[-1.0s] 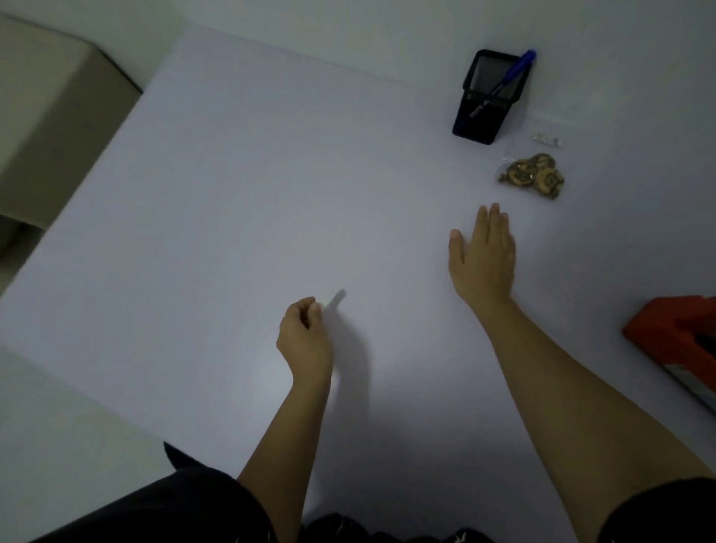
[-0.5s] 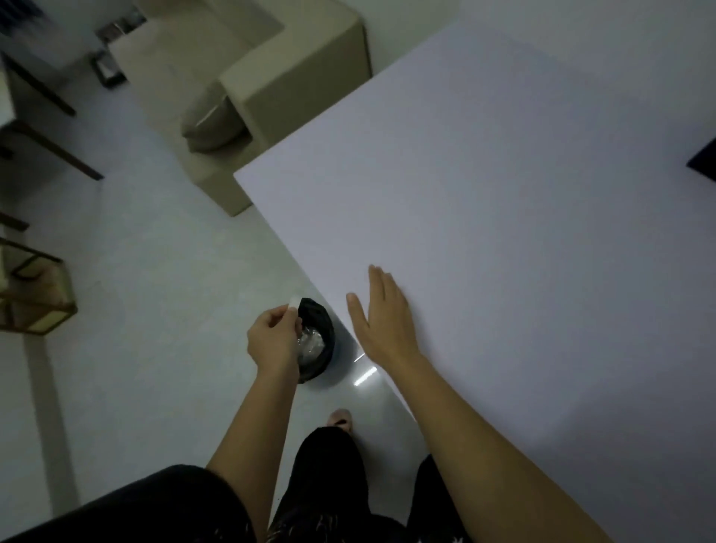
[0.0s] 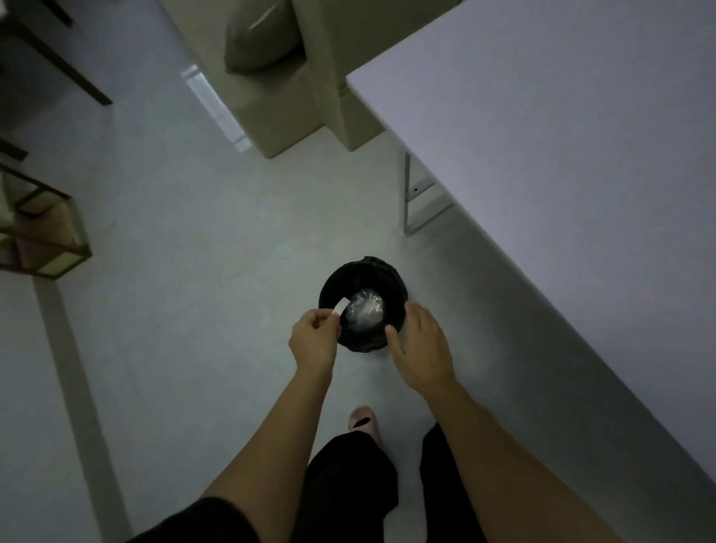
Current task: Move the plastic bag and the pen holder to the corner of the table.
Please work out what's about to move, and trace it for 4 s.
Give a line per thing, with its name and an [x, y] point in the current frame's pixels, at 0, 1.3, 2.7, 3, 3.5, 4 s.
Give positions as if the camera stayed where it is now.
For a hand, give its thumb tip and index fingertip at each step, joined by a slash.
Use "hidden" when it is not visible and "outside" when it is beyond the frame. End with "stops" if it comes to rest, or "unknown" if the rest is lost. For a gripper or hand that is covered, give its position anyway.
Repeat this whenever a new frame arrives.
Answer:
left hand: [332, 313]/[334, 315] [342, 313]/[343, 311] outside outside outside outside
right hand: [388, 325]/[409, 303] [392, 305]/[413, 295] unknown

